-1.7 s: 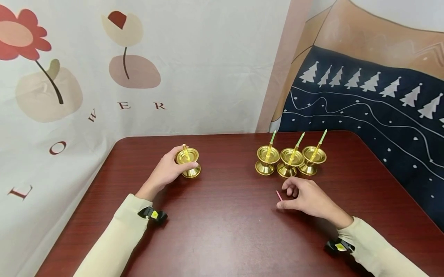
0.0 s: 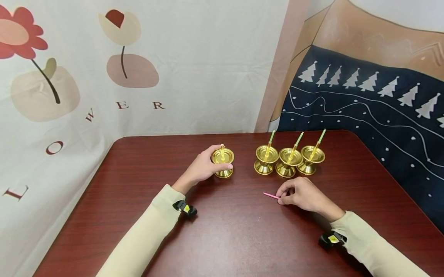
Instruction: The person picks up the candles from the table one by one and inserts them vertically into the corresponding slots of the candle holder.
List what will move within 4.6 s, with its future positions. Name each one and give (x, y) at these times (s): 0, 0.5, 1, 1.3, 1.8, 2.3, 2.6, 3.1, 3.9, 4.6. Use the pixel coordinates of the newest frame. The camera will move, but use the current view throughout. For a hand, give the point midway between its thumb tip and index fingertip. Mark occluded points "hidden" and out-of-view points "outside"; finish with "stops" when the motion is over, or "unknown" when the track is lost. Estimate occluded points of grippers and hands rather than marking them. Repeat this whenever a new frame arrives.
gold candle holder: (223, 161) (228, 160) (229, 160) (231, 160) stops
thin pink candle: (271, 196) (268, 195) (259, 182) (253, 166) (243, 145) (237, 136) (236, 135) (235, 137) stops
left hand: (221, 155) (226, 155) (228, 154) (230, 154) stops
right hand: (272, 201) (272, 199) (260, 188) (251, 175) (238, 152) (230, 141) stops

